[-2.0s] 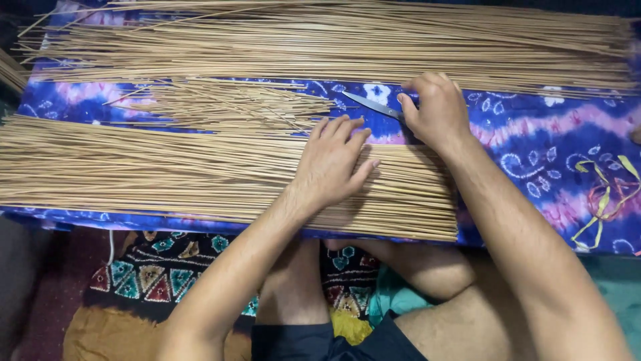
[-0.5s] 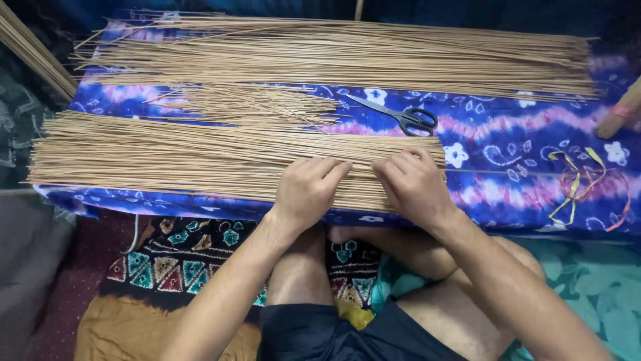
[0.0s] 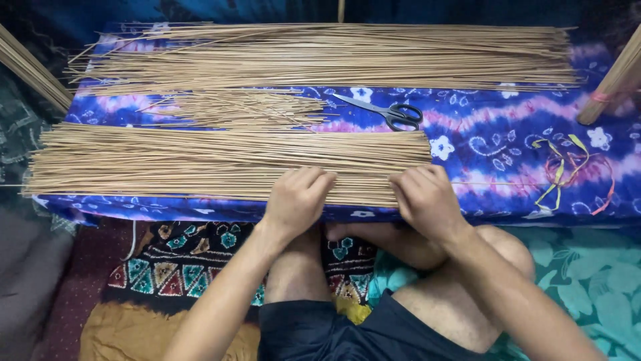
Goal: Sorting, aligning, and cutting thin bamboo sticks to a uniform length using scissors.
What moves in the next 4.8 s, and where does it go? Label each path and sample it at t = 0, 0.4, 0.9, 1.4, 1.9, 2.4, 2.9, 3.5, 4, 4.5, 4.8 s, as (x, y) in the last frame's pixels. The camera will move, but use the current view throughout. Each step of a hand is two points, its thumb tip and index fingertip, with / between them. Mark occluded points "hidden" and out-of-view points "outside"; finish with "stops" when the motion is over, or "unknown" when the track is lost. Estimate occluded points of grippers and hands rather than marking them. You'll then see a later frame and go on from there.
thin bamboo sticks held as a pair: (250, 182) (232, 174) (240, 150) (248, 139) (246, 137) (245, 131) (242, 131) (244, 126) (249, 149) (251, 155) (249, 158)
left hand: (328, 180)/(332, 179) (303, 166)/(311, 171) (304, 155)/(310, 158) (317, 142)/(320, 145) (321, 146)/(323, 142) (323, 147)/(322, 145) (326, 150)/(324, 145) (332, 138)/(332, 134) (349, 144)/(350, 146) (350, 150)/(352, 150) (345, 154)/(348, 153)
right hand: (393, 182)/(391, 181) (422, 170)/(421, 168) (430, 160)/(429, 156) (431, 152)/(431, 149) (440, 150)/(436, 147) (427, 156)/(425, 156) (427, 156)/(423, 155) (439, 153)/(441, 149) (460, 153)/(466, 144) (456, 155)/(461, 142) (456, 155)/(461, 143)

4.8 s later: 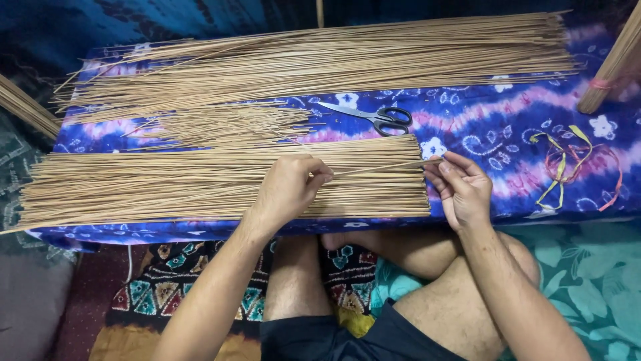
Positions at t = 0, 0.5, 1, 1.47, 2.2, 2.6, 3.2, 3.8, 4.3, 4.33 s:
thin bamboo sticks held as a pair: (225, 191) (223, 195) (221, 195) (226, 192) (233, 175) (218, 161) (228, 194) (289, 183) (353, 198) (358, 198)
left hand: (323, 179)/(326, 178) (325, 182)/(328, 181) (324, 182)/(328, 181) (342, 183)/(343, 183) outside/(407, 333) unknown
right hand: (445, 167)/(449, 154) (443, 167)/(447, 158) (441, 167)/(448, 159) (368, 189)/(363, 171) (383, 196)/(376, 186) (402, 192)/(396, 182) (397, 194)/(390, 193) (391, 193)/(385, 191) (376, 207)/(373, 206) (383, 206)/(378, 204)

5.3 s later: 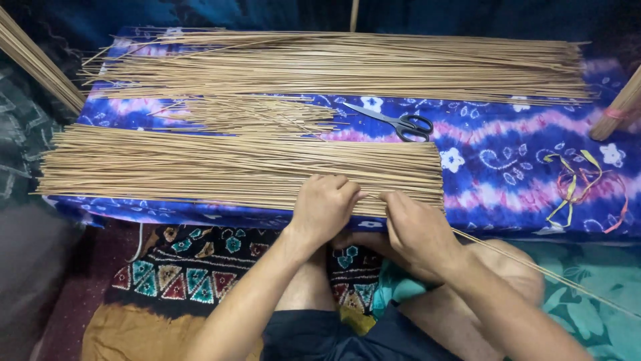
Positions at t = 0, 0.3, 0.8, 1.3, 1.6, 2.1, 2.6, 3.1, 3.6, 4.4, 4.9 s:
black-handled scissors: (395, 121) (395, 121) (395, 121) (395, 121) (395, 121) (400, 123) (400, 127) (371, 158) (361, 162) (369, 154) (418, 121)
thin bamboo sticks held as a pair: (426, 215) (428, 215) (414, 207) (388, 218) (382, 215) (379, 215) (382, 221) (383, 224) (389, 228) (411, 252) (412, 254)
left hand: (357, 193)/(352, 193) (341, 191)/(338, 191) (339, 189)/(337, 180) (342, 163)/(348, 150) (344, 167)/(353, 160) (347, 173)/(357, 168) stops
right hand: (390, 215)/(386, 208) (411, 217)/(404, 212) (393, 199)/(387, 199) (384, 210)/(373, 208) (406, 163)/(404, 156) (417, 137)/(419, 126) (416, 146)/(428, 132) (385, 178)/(412, 167) (380, 179)/(402, 165) (385, 167)/(405, 157) (441, 136)/(443, 125)

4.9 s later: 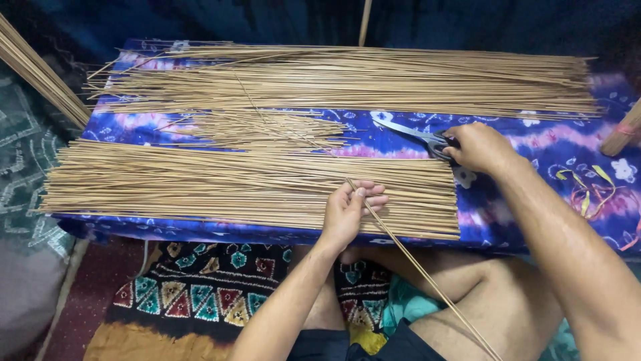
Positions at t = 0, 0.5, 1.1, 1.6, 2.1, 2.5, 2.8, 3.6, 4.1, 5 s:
thin bamboo sticks held as a pair: (425, 272) (442, 252) (490, 221) (491, 220) (419, 200) (360, 194) (349, 194) (287, 174) (288, 173) (285, 178)
left hand: (359, 189)/(370, 183) (343, 169)/(352, 161) (247, 163)/(209, 155) (362, 208)/(363, 207) (339, 205)/(341, 199) (336, 200)/(337, 200) (358, 201)/(358, 199) (314, 179)/(315, 179) (306, 175)/(304, 175) (308, 183)/(305, 183)
right hand: (448, 152)/(450, 142) (391, 206)/(385, 211) (417, 203)/(415, 206) (397, 214)/(391, 210) (424, 207)/(422, 206) (417, 205)/(418, 207) (409, 206)/(409, 207) (463, 189)/(466, 181) (460, 189)/(461, 181) (458, 197)/(456, 189)

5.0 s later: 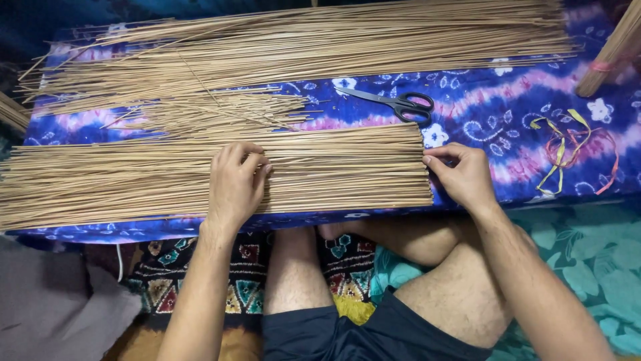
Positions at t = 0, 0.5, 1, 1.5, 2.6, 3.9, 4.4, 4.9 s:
short thin bamboo piece: (202, 84) (202, 84) (202, 84) (202, 84) (202, 90) (221, 96) (237, 103) (242, 108)
left hand: (267, 166)/(265, 167) (285, 182)/(271, 152) (334, 356)/(323, 327) (349, 329)/(351, 323) (200, 92)/(205, 98) (215, 96)/(210, 91) (236, 103)/(233, 104) (240, 107)/(239, 111)
right hand: (428, 162)/(425, 154) (407, 193)/(431, 150) (402, 187)/(424, 143) (328, 160)/(337, 112) (310, 125)/(328, 121) (309, 136)/(328, 124) (307, 142)/(327, 126) (307, 143)/(328, 126)

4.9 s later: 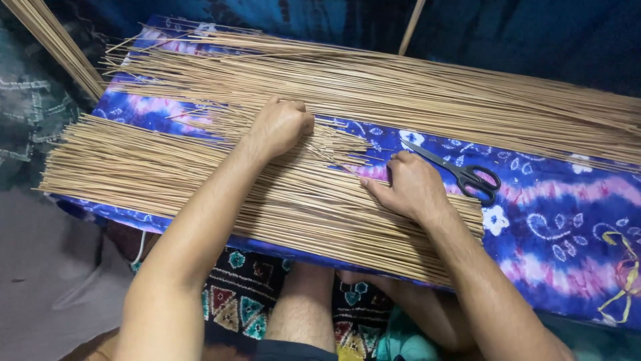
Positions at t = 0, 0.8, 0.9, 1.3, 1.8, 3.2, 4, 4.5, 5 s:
long thin bamboo stick: hidden (343, 105) (344, 106) (350, 99) (327, 178) (220, 193) (274, 173) (278, 174) (271, 168)
left hand: (308, 128)/(305, 132) (332, 114)/(331, 110) (332, 113)/(330, 108) (330, 106)/(332, 98) (345, 187)/(349, 188) (359, 230)/(358, 233) (361, 199)/(361, 201) (353, 199)/(356, 196) (348, 203)/(351, 198)
right hand: (368, 185)/(391, 171) (368, 184)/(389, 170) (368, 184)/(389, 170) (367, 183)/(393, 176) (388, 193)/(386, 182) (406, 247)/(405, 243) (480, 233)/(479, 226) (487, 230)/(485, 223) (485, 232)/(483, 225)

